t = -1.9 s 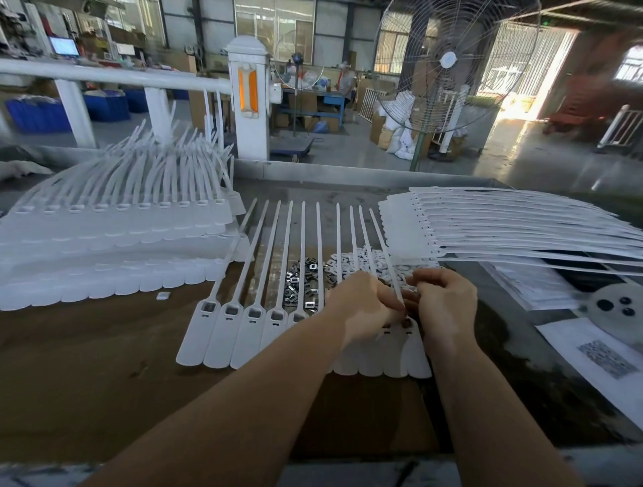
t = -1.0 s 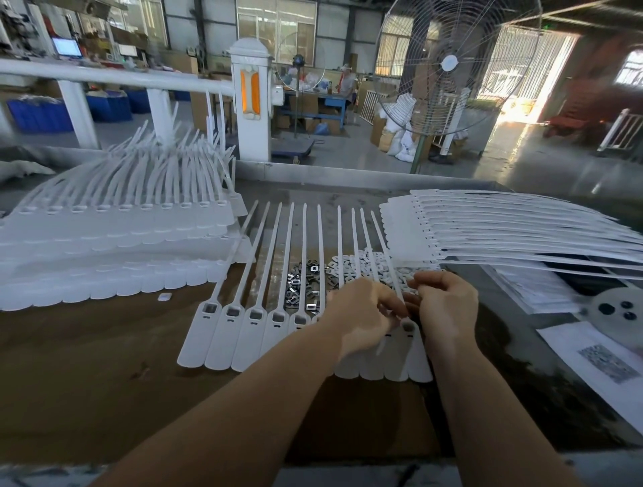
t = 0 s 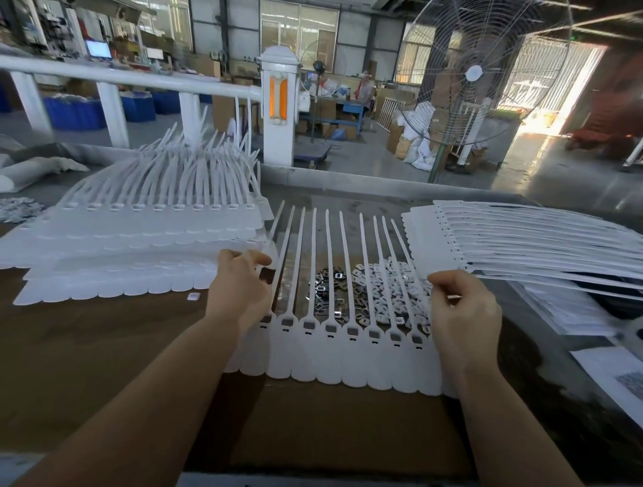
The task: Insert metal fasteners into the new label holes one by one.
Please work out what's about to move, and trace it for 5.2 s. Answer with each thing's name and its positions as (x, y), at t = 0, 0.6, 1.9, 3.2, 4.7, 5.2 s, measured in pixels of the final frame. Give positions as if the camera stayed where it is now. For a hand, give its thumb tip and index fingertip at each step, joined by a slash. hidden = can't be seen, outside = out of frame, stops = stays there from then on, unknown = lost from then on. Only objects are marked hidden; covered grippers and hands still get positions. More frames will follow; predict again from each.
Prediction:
strip of white plastic seal labels: (320, 314) (359, 309) stops
left hand: (258, 275)/(266, 256) (269, 273)/(284, 257) (274, 275)/(286, 268) (276, 274)/(287, 269) stops
right hand: (439, 285)/(429, 275) (415, 297)/(406, 290) (413, 301)/(407, 296) (414, 300)/(406, 295) (395, 298)/(393, 291) (400, 292)/(396, 291)

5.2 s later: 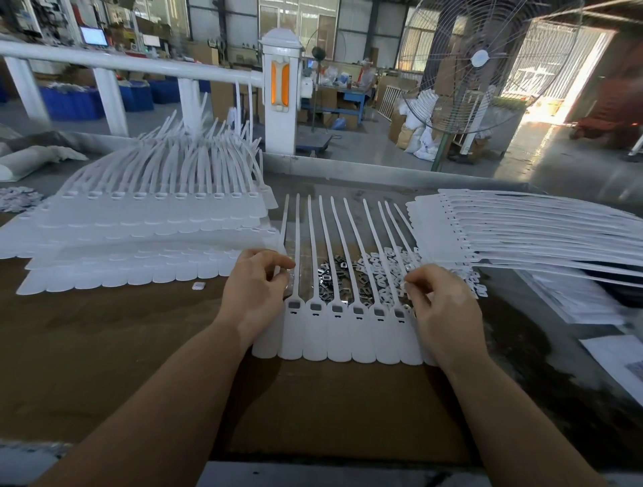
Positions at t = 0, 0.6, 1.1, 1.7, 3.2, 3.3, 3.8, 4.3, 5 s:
small square fastener: hidden (351, 271) (318, 274) (306, 274) (275, 304) (276, 304) (274, 306) hidden hidden
left hand: (287, 266)/(297, 261) (305, 267)/(309, 263) (315, 277)/(322, 271) (304, 270)/(310, 266) (276, 297)/(278, 295) (276, 299)/(278, 295) (279, 300)/(278, 290) (279, 278)/(279, 279) (296, 275)/(295, 272)
right hand: (408, 282)/(405, 281) (355, 268)/(350, 269) (321, 277)/(320, 278) (334, 282)/(329, 280) (343, 279)/(336, 278) (343, 281)/(337, 279) (353, 272)/(348, 269) (413, 276)/(404, 268) (412, 287)/(400, 272)

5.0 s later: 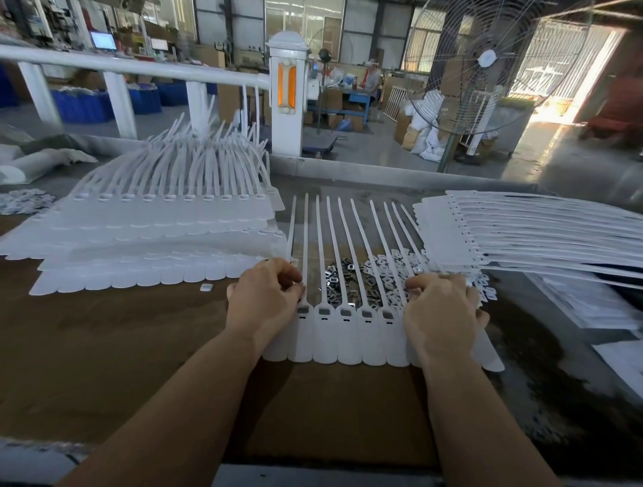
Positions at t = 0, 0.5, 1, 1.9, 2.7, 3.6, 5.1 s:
left hand: (304, 277)/(303, 274) (306, 278)/(303, 275) (309, 278)/(309, 275) (314, 285)/(317, 287) (314, 285)/(317, 286) (317, 266)/(314, 282) (343, 268)/(346, 263)
right hand: (421, 290)/(409, 275) (411, 286)/(412, 279) (384, 276)/(383, 275) (359, 291)/(360, 290) (368, 295)/(368, 294) (371, 289)/(368, 289) (353, 275)/(354, 278)

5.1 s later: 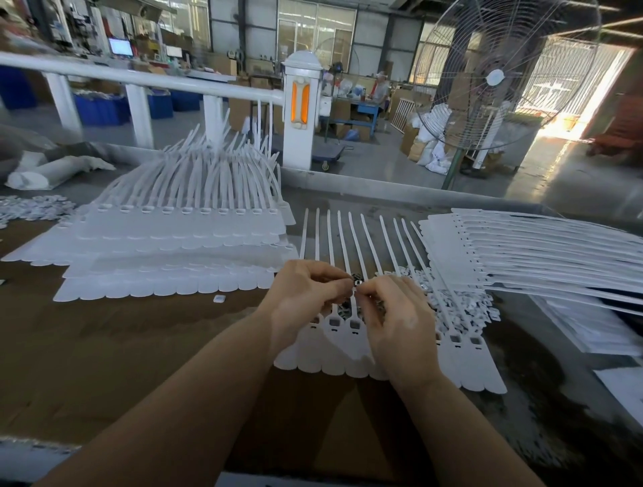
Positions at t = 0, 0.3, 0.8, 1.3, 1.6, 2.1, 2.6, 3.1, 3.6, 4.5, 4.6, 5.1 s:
small square fastener: (355, 287) (339, 283) (319, 286) (318, 287) (321, 306) (318, 314) (315, 320) hidden hidden hidden hidden hidden
left hand: (352, 284)/(355, 280) (340, 283)/(348, 272) (315, 282)/(324, 281) (313, 281)/(328, 284) (320, 299)/(331, 302) (322, 306)/(325, 309) (320, 315)/(325, 305) (313, 307)/(328, 299) (316, 304)/(328, 296) (314, 318)/(328, 300) (315, 321)/(331, 298) (328, 297)/(328, 298)
right hand: (361, 291)/(362, 295) (360, 291)/(354, 287) (378, 298)/(373, 295) (379, 300)/(374, 299) (381, 301)/(376, 300) (380, 299)/(375, 299) (384, 297)/(377, 294) (393, 290)/(387, 287) (393, 289)/(387, 288) (393, 289)/(387, 287) (394, 290)/(388, 287) (417, 292)/(412, 283)

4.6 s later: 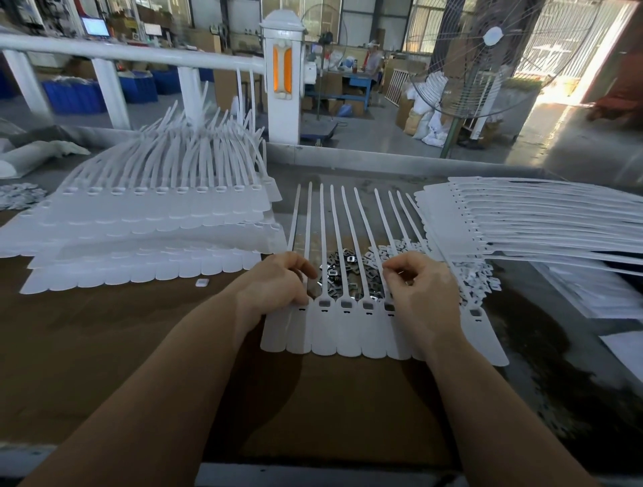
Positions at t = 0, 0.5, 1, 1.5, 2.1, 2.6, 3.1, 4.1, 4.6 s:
small square fastener: hidden hidden hidden hidden hidden (377, 270) (350, 279) (326, 299) (328, 302)
left hand: (305, 301)/(321, 276) (318, 276)/(319, 277) (327, 269)/(316, 273) (326, 270)/(315, 274) (326, 270)/(315, 274) (328, 267)/(318, 271) (349, 276)/(354, 272) (331, 291)/(326, 292) (336, 294)/(322, 278)
right hand: (388, 265)/(381, 262) (413, 266)/(407, 257) (395, 267)/(387, 258) (394, 265)/(386, 259) (392, 266)/(391, 261) (380, 267)/(373, 261) (353, 286)/(348, 269) (366, 277)/(359, 272) (366, 275)/(360, 270)

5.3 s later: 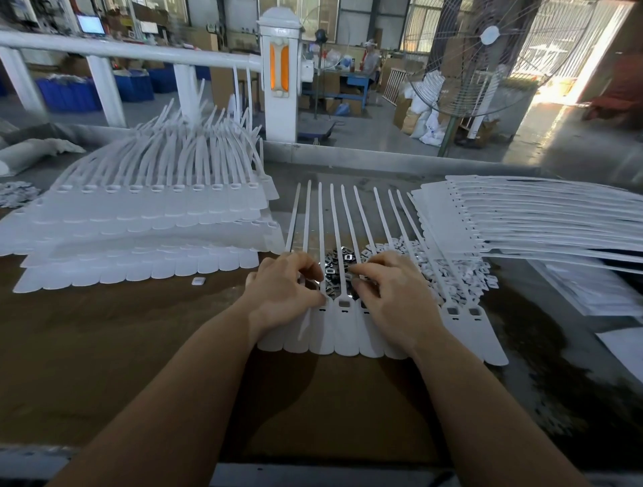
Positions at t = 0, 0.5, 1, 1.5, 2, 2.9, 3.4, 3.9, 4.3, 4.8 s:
small square fastener: hidden hidden (357, 274) (339, 288) (342, 296) (348, 300) (348, 301) (349, 300) (349, 300) hidden
left hand: (331, 294)/(326, 278) (332, 293)/(327, 277) (331, 288)/(334, 279) (344, 282)/(347, 278) (343, 283)/(343, 287) (355, 287)/(352, 293) (355, 287)/(345, 292) (350, 281)/(346, 288) (355, 287)/(349, 290) (356, 292)/(345, 281)
right hand: (353, 271)/(348, 259) (349, 274)/(343, 263) (358, 269)/(354, 270) (341, 283)/(336, 278) (371, 261)/(367, 258) (385, 256)/(383, 256) (385, 257)/(382, 257) (387, 258)/(382, 257) (384, 258)/(380, 256) (396, 256)/(391, 253)

